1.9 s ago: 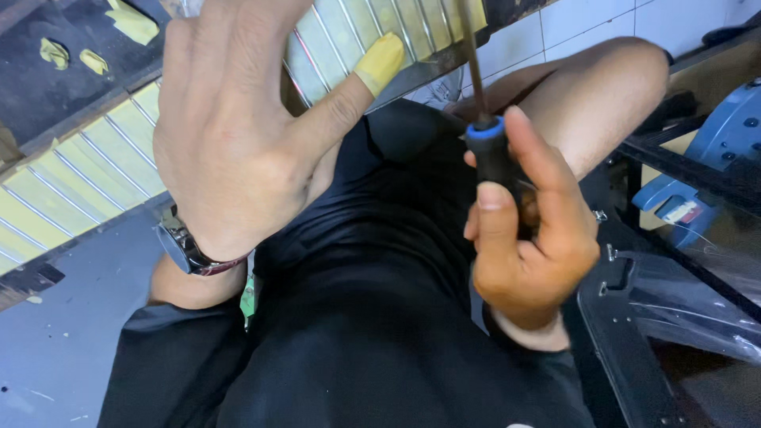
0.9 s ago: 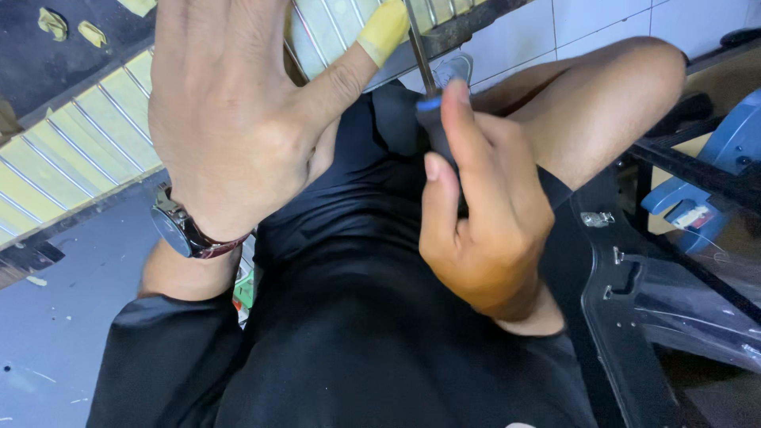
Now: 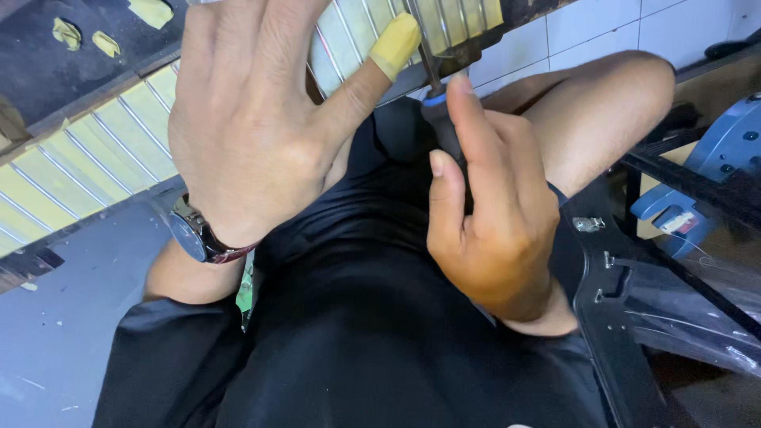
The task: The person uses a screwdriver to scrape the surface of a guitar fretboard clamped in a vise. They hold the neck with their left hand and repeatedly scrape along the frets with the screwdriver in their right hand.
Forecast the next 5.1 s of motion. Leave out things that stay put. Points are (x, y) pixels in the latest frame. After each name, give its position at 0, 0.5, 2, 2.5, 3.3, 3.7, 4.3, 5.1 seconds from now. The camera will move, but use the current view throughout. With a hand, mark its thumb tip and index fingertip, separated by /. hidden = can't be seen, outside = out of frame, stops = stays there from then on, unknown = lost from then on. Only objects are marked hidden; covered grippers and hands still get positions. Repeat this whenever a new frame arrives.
screwdriver-like file with black and blue handle: (432, 71) (456, 139) (459, 150) (459, 162) (441, 92) (432, 55) (459, 90) (458, 170)
left hand: (378, 40)/(384, 33) (372, 49)/(398, 40) (390, 75)/outside (391, 77)/outside (388, 68)/outside (389, 63)/outside (372, 59)/(379, 41) (379, 66)/(370, 3)
right hand: (452, 162)/(464, 101) (479, 209)/(494, 160) (468, 216)/(492, 161) (464, 221)/(491, 179) (454, 174)/(477, 109) (445, 152)/(467, 86) (469, 168)/(493, 102) (468, 224)/(479, 186)

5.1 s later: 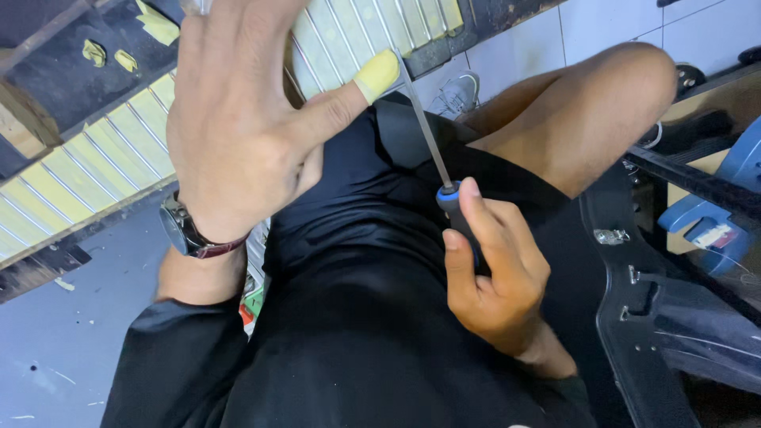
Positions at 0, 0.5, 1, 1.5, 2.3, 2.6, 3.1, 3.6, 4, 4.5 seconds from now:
screwdriver-like file with black and blue handle: (441, 168) (436, 147) (435, 127) (424, 103) (412, 72) (446, 157) (447, 163) (441, 145) (447, 162) (449, 159)
left hand: (356, 68)/(341, 10) (358, 65)/(385, 42) (355, 60)/(382, 47) (367, 59)/outside (368, 72)/(350, 22) (366, 74)/(367, 26) (380, 82)/outside (372, 60)/outside (370, 66)/(363, 19) (371, 62)/(363, 12)
right hand: (452, 221)/(461, 183) (447, 200)/(454, 161) (453, 196)/(467, 143) (442, 174)/(452, 118) (437, 150)/(446, 83) (458, 214)/(476, 164) (456, 217)/(476, 174) (448, 199)/(465, 157) (459, 216)/(476, 167) (456, 210)/(478, 166)

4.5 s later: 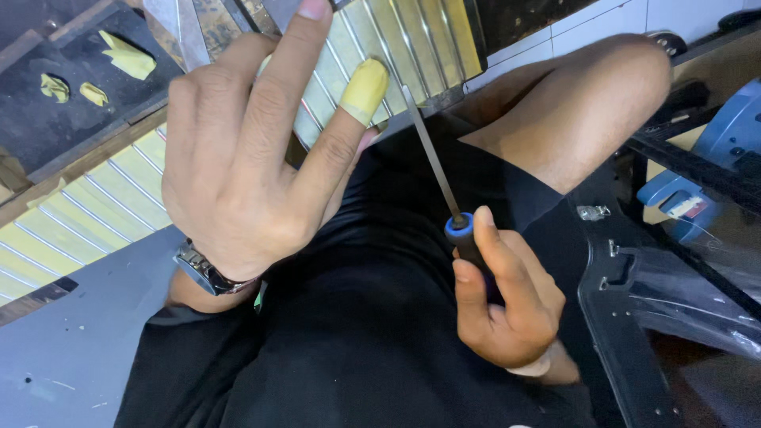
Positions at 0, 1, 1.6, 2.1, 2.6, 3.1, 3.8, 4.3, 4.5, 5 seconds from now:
screwdriver-like file with black and blue handle: (451, 200) (486, 166) (453, 182) (424, 139) (451, 120) (564, 169) (484, 172) (455, 169) (457, 158) (407, 90)
left hand: (370, 114)/(364, 79) (345, 98)/(378, 86) (324, 112)/(359, 119) (349, 105)/(392, 111) (327, 108)/(339, 65) (327, 104)/(338, 71) (315, 108)/(362, 93) (343, 89)/(374, 89) (335, 101)/(348, 107) (338, 87)/(336, 96)
right hand: (460, 252)/(480, 207) (497, 231)/(522, 178) (475, 246)/(488, 197) (446, 212)/(454, 161) (477, 204)/(491, 146) (537, 219)/(572, 186) (495, 238)/(514, 188) (476, 229)/(482, 188) (483, 232)/(490, 177) (450, 193)/(454, 122)

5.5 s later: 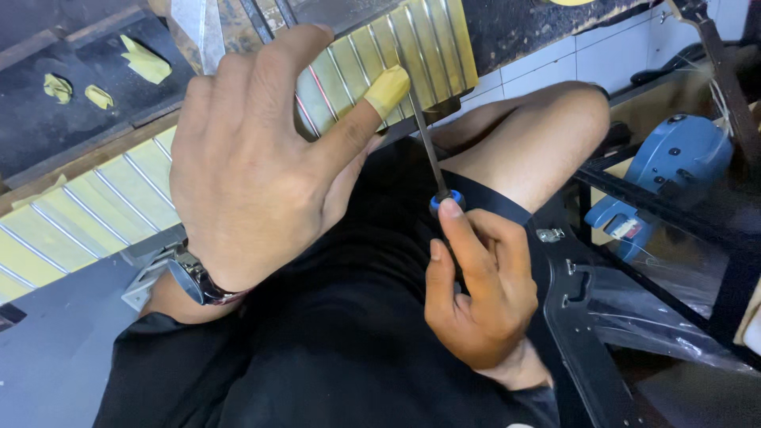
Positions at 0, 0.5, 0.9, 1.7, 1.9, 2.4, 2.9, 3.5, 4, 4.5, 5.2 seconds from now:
screwdriver-like file with black and blue handle: (438, 174) (430, 161) (438, 181) (423, 149) (417, 140) (418, 138) (441, 207) (424, 91) (437, 173) (442, 169) (427, 127)
left hand: (376, 103)/(362, 111) (373, 114)/(353, 104) (371, 108)/(362, 98) (370, 117)/(369, 102) (374, 117)/(370, 98) (384, 126)/(334, 66) (378, 125)/(317, 50) (380, 131)/(373, 101) (363, 111)/(405, 98) (376, 118)/(362, 67) (374, 117)/(381, 77)
right hand: (444, 240)/(453, 209) (438, 222)/(450, 180) (450, 235)/(453, 206) (437, 201)/(415, 180) (433, 189)/(411, 165) (442, 198)/(414, 169) (458, 248)/(434, 223) (450, 176)/(436, 132) (468, 238)/(465, 191) (469, 234)/(467, 185) (457, 201)/(449, 145)

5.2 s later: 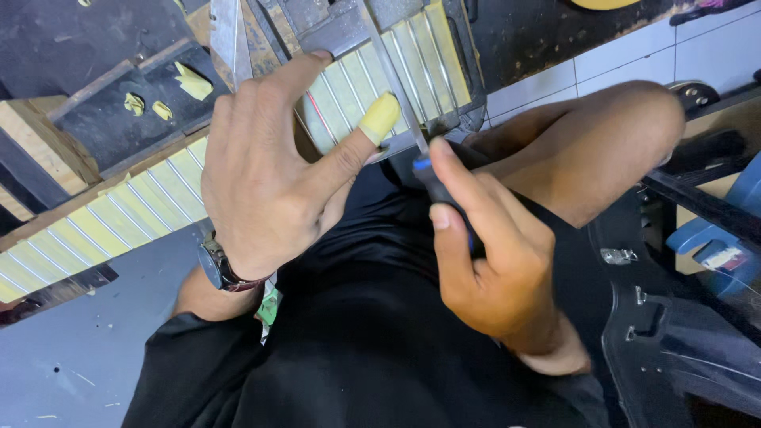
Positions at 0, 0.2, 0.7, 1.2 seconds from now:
screwdriver-like file with black and blue handle: (420, 140) (450, 220) (425, 161) (417, 129)
left hand: (372, 129)/(362, 95) (379, 143)/(323, 69) (369, 133)/(360, 97) (382, 135)/(326, 61)
right hand: (447, 216)/(443, 159) (464, 271)/(466, 228) (443, 226)/(439, 179) (437, 207)/(433, 164)

